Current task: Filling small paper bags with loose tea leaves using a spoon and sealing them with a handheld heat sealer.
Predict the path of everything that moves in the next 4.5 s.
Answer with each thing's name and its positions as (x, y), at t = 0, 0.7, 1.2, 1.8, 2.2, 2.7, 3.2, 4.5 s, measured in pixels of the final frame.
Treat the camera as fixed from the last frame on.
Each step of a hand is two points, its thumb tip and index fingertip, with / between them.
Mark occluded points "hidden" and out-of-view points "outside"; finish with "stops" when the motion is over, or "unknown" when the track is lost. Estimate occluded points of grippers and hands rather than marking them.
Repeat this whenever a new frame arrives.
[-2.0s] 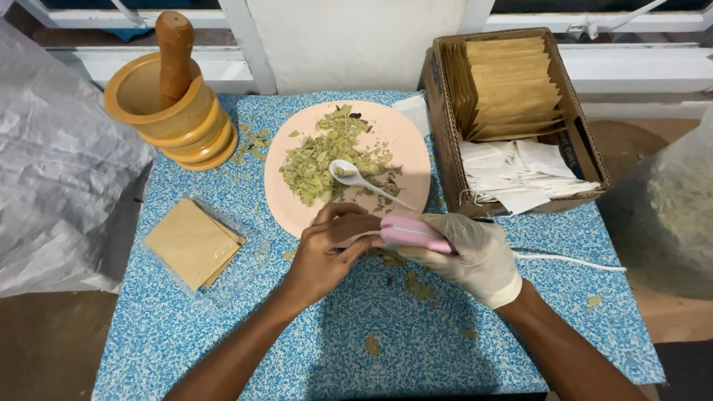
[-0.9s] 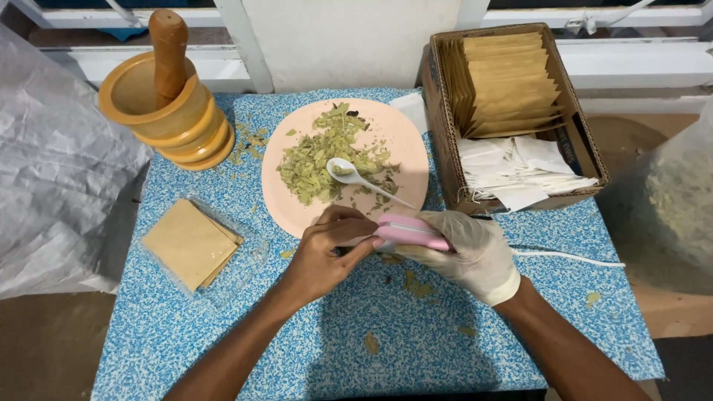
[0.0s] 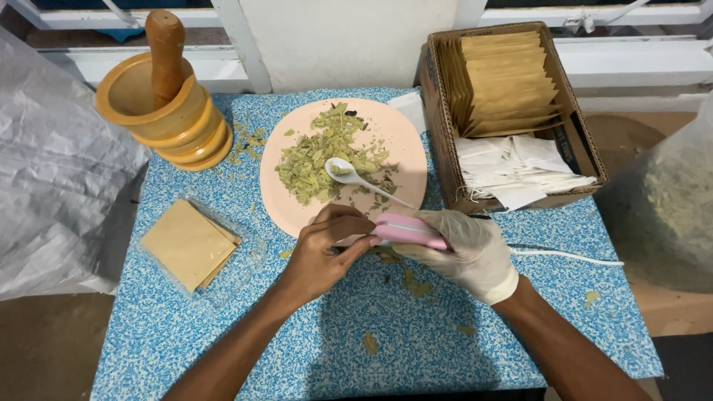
left hand: (372, 238)/(374, 229) (373, 239)/(373, 232) (381, 226)/(380, 220) (374, 238)/(374, 231) stops

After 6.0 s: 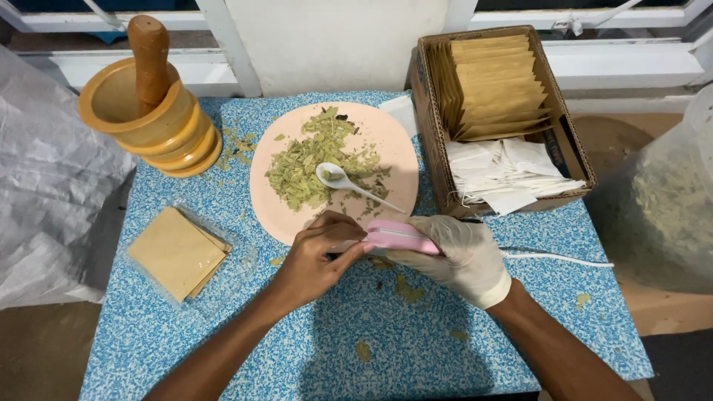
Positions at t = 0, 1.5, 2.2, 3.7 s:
right hand: (372, 259)/(395, 231) (377, 255)/(396, 229) (381, 258)/(400, 232) (393, 255)/(411, 228)

